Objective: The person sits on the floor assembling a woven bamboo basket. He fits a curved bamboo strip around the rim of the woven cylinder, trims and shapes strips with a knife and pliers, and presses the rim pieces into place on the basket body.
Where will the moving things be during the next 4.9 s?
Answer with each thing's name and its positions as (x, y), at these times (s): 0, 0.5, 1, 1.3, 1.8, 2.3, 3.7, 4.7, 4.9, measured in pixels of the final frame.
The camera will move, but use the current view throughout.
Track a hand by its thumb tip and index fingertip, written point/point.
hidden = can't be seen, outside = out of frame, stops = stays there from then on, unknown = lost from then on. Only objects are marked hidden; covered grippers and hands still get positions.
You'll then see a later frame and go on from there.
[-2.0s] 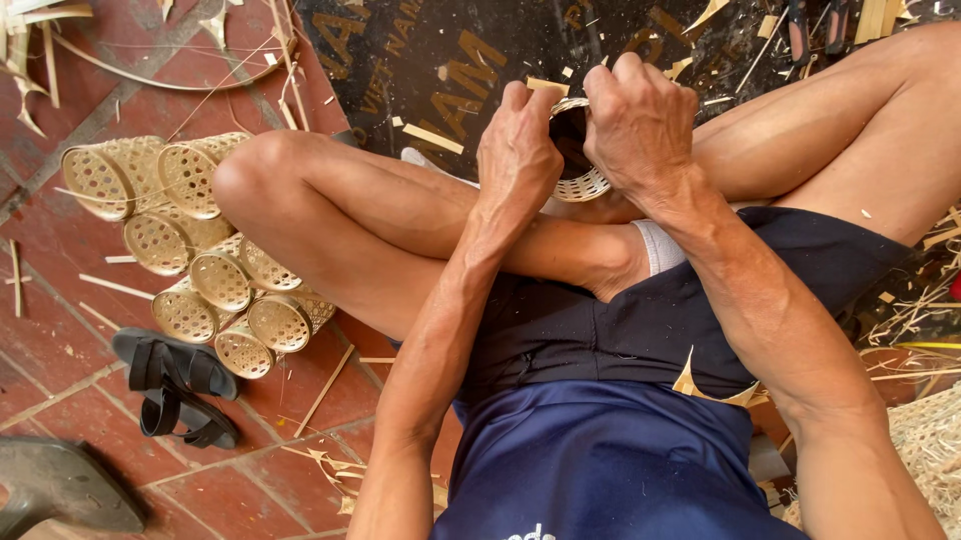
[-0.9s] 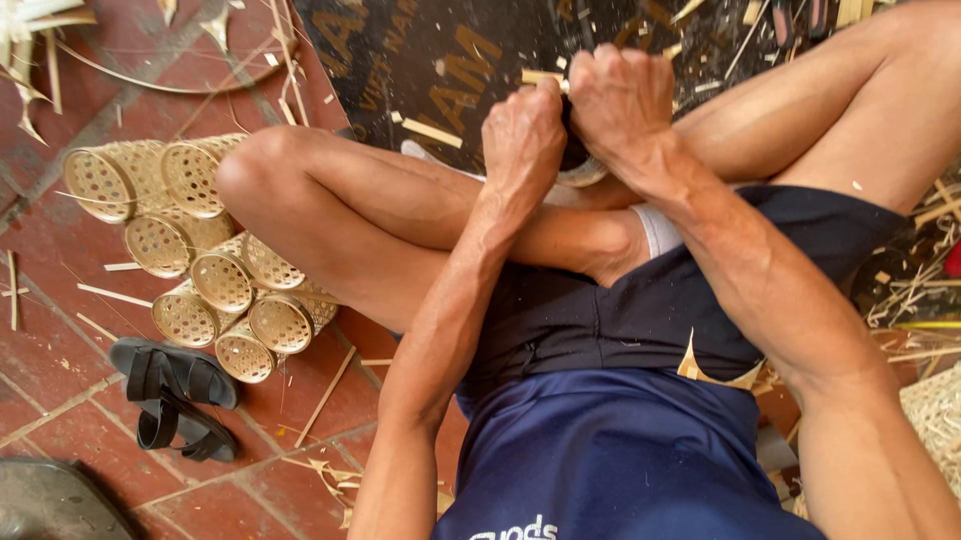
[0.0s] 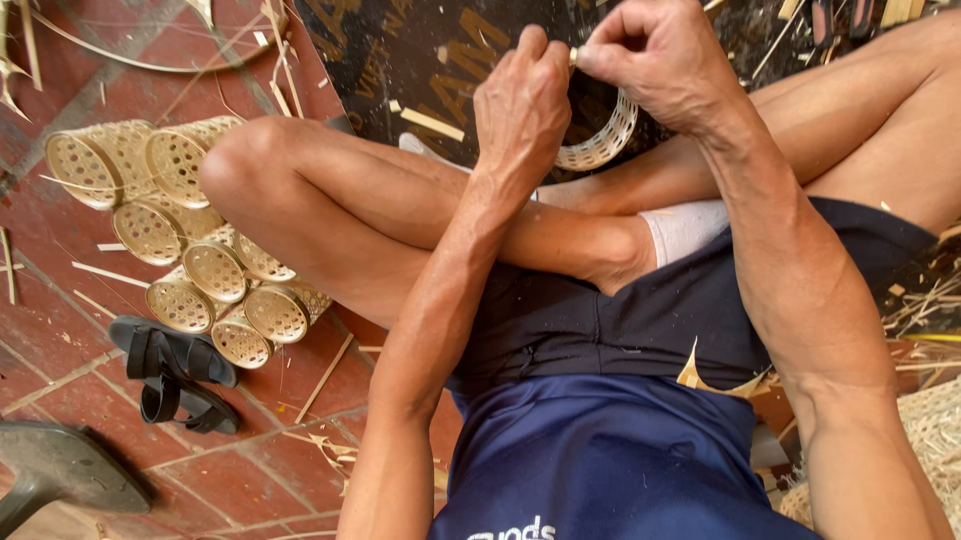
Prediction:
woven bamboo cylinder: (590, 114) (589, 105) (596, 97) (595, 96) (599, 98) (589, 100) (593, 58) (526, 84) (526, 84)
left hand: (560, 67)/(555, 76) (543, 66)/(542, 74) (544, 61)/(541, 68) (543, 66)/(541, 68) (546, 67)/(542, 72) (546, 62)/(541, 69) (548, 22)/(543, 36) (482, 80)/(456, 47) (474, 95)/(448, 64)
right hand: (587, 59)/(596, 61) (617, 94)/(631, 82) (602, 126)/(633, 67) (610, 96)/(635, 59) (622, 100)/(632, 72) (618, 47)/(637, 66) (639, 20)/(650, 17) outside outside

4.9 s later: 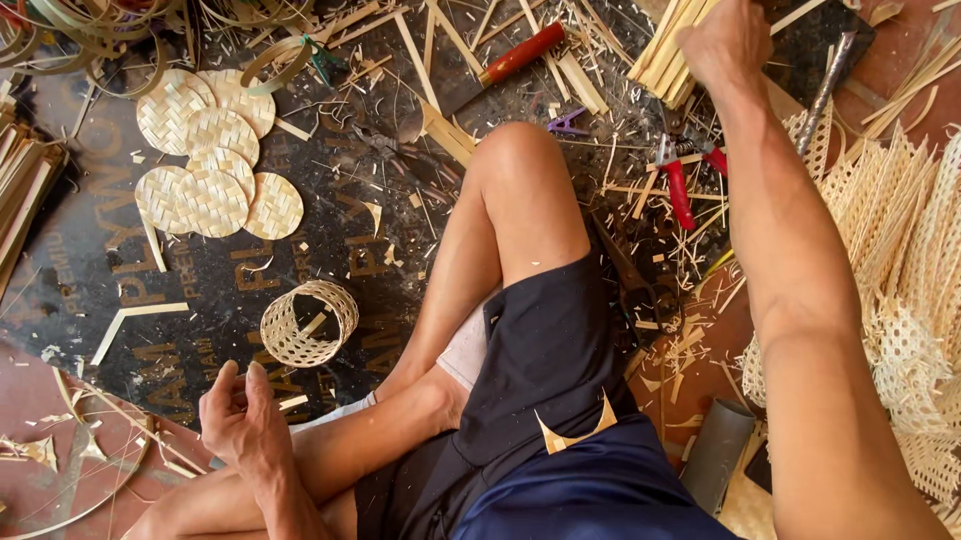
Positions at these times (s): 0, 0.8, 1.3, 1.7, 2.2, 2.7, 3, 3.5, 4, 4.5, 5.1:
pale flat bamboo strip: hidden hidden hidden hidden (723, 78) (748, 79) (752, 71) hidden hidden hidden hidden
left hand: (255, 372)/(230, 367) (259, 375)/(235, 367) (267, 374)/(241, 367) (260, 379)/(235, 372) (256, 378)/(232, 371) (253, 379)/(230, 374) (251, 380)/(229, 372) (252, 378)/(232, 371) (248, 375)/(228, 367) (248, 378)/(228, 372) (303, 338)/(302, 304)
right hand: (697, 28)/(708, 19) (725, 57)/(726, 56) (749, 70)/(751, 70) (684, 63)/(685, 57) (726, 83)/(727, 81) (756, 73)/(752, 76) (760, 74)/(751, 82) (657, 60)/(663, 74) (663, 65)/(659, 69) (700, 83)/(706, 86) (570, 298)/(563, 291)

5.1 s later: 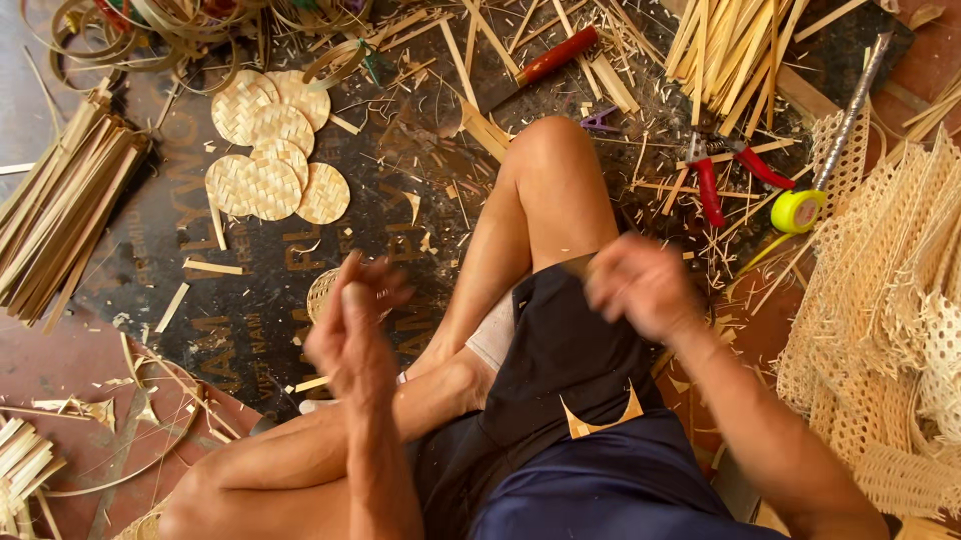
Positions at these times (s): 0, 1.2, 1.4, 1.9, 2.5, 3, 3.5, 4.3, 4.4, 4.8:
red-handled knife: (522, 78) (522, 78) (522, 78) (522, 78) (533, 35) (543, 298) (483, 426) (456, 472) (455, 471) (485, 461)
flat bamboo strip: hidden (208, 358) (231, 396) (358, 407) (328, 392) (283, 411) (283, 443) (288, 450) (286, 451) (306, 449)
left hand: (354, 293)/(355, 265) (222, 370)/(218, 359) (232, 405)/(239, 384) (396, 420)/(380, 390) (398, 386)/(379, 359) (377, 417)/(355, 395) (368, 472)/(352, 439) (364, 504)/(355, 468) (365, 506)/(355, 469) (390, 493)/(381, 464)

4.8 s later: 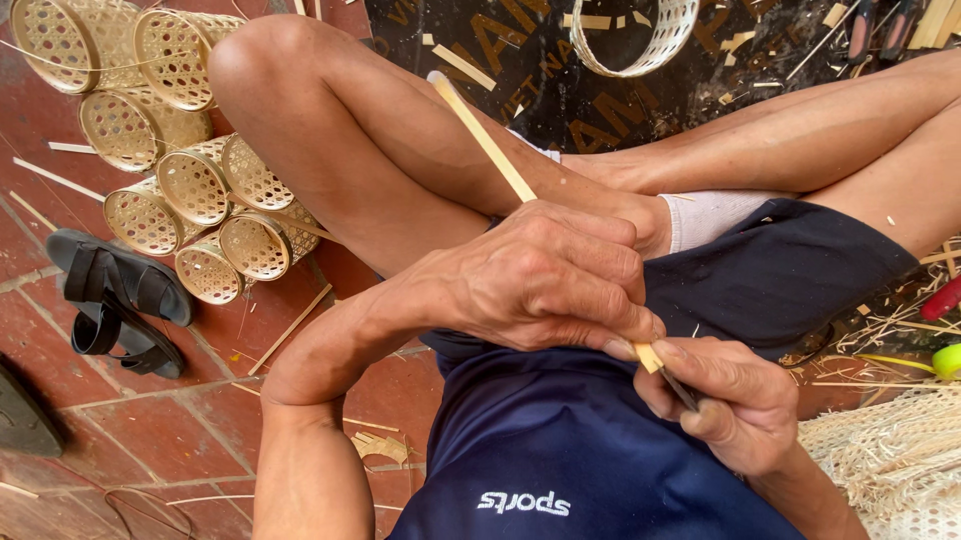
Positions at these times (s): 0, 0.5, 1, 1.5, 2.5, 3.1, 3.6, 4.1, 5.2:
red-handled knife: (679, 388) (797, 421) (818, 455) (792, 429) (830, 239) (827, 257) (824, 272) stops
flat bamboo strip: (544, 218) (650, 294) (788, 377) (797, 413) outside outside (899, 39) outside hidden
left hand: (626, 362)/(652, 331) (645, 283)/(707, 256) (825, 318)/(930, 291) (716, 263)/(772, 269) outside outside (294, 196)/(282, 203) (314, 234)/(303, 221) (607, 165)/(612, 151)
right hand: (694, 420)/(669, 347) (827, 464)/(757, 350) (783, 418)/(734, 397) (766, 447)/(750, 357) (782, 239)/(832, 178) outside unknown

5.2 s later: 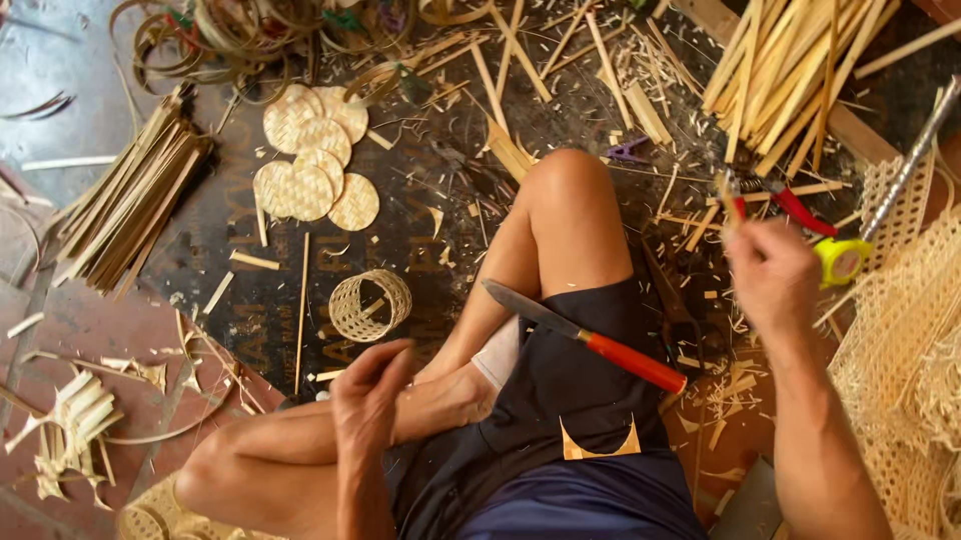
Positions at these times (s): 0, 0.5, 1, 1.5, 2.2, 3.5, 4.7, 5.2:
gray plastic pipe: hidden (250, 408) (312, 415) outside (374, 297) (288, 397) (348, 284) (383, 281)
thin split bamboo strip: (302, 310) (302, 310) (302, 310) (302, 310) (302, 310) (302, 310) (457, 308) (545, 325)
left hand: (404, 355)/(406, 344) outside (354, 439)/(330, 444) outside (356, 351)/(403, 346) (287, 420)/(313, 382) (336, 366)/(378, 316) (365, 342)/(414, 340)

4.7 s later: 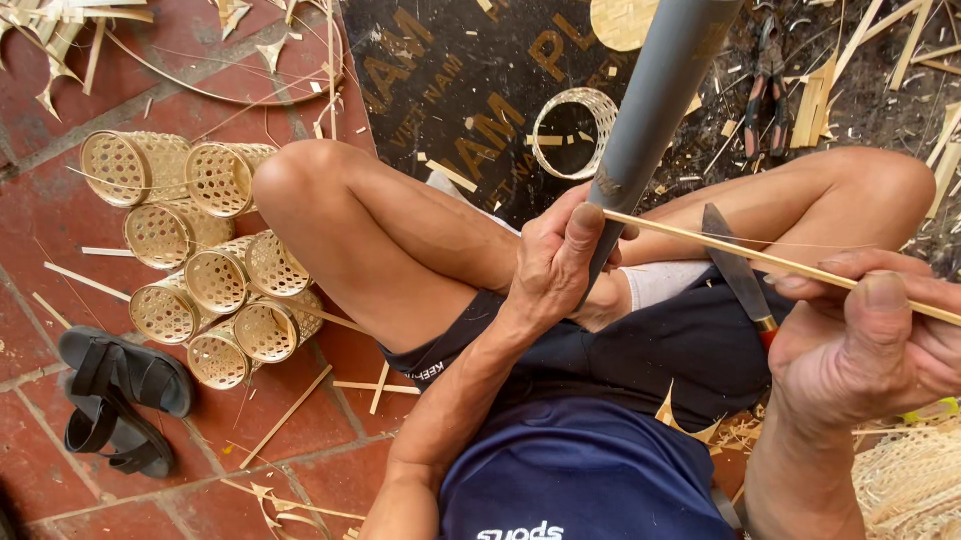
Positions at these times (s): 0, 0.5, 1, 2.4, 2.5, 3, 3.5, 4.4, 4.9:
gray plastic pipe: (643, 135) (658, 159) (615, 206) (412, 173) (412, 171) (422, 171) (638, 194) (681, 188) (784, 392)
thin split bamboo strip: (781, 266) (766, 327) (728, 189) hidden hidden hidden hidden hidden hidden
long pale bamboo strip: hidden hidden hidden hidden hidden outside (957, 311) (759, 350) (720, 248)
left hand: (590, 217)/(621, 191) (591, 207)/(624, 242) (556, 264)/(582, 248) (394, 187)/(433, 171) (396, 188)/(432, 173) (404, 187)/(441, 173) (613, 230)/(627, 212) (613, 219)/(642, 255) (654, 371)/(663, 340)
right hand: (876, 290)/(865, 299) (910, 427)/(944, 470) (797, 104)/(779, 111) outside outside outside outside (880, 405)/(881, 411) (729, 98)/(706, 130)

